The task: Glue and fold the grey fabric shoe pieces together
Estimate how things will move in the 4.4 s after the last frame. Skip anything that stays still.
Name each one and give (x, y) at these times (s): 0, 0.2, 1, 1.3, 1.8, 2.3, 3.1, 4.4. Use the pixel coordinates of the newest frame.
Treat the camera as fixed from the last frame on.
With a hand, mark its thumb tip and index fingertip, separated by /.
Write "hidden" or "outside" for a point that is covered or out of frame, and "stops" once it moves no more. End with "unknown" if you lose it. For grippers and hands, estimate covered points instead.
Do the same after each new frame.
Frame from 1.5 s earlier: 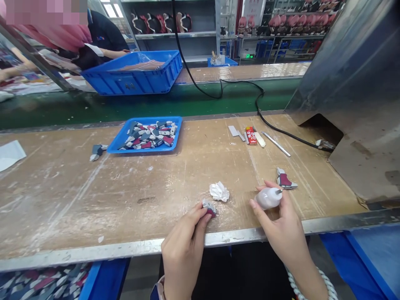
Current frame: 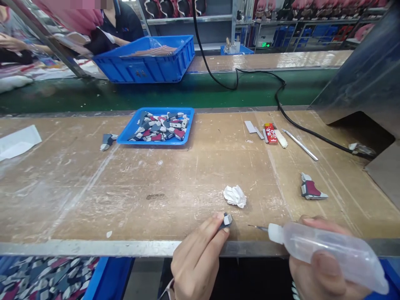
translucent plastic glue bottle: hidden (300, 249) (275, 237) (277, 237) (307, 235) (310, 243) (303, 239) (321, 242)
grey and maroon miniature shoe piece: (226, 221) (226, 220) (226, 221) (226, 221) (233, 234) (238, 231) (233, 228) (231, 226)
left hand: (213, 235)/(227, 232) (211, 236)/(228, 232) (213, 238)/(227, 232) (212, 237)/(228, 230) (222, 242)/(231, 236) (234, 242)/(238, 235) (225, 235)/(231, 236) (227, 237)/(229, 221)

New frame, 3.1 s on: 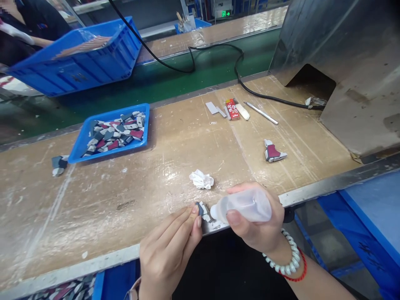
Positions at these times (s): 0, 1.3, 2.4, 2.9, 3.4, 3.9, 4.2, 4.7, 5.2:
translucent plastic glue bottle: (242, 207) (257, 203) (243, 221) (217, 240) (217, 246) (263, 229) (256, 186) (243, 181) (245, 182)
grey and maroon miniature shoe piece: (203, 213) (200, 212) (193, 213) (192, 210) (192, 210) (192, 213) (189, 217) (185, 229) (186, 236)
left hand: (196, 222)/(200, 222) (198, 223)/(196, 209) (191, 218)/(193, 198) (191, 219)/(193, 197) (192, 218)/(193, 196) (190, 218)/(190, 201) (196, 225)/(190, 207) (209, 244)/(189, 213) (209, 240)/(187, 223)
right hand: (223, 211)/(230, 198) (242, 207)/(248, 189) (228, 230)/(238, 202) (202, 249)/(210, 219) (201, 254)/(210, 228) (249, 238)/(271, 204) (247, 196)/(266, 172) (236, 188)/(259, 157) (229, 223)/(220, 222)

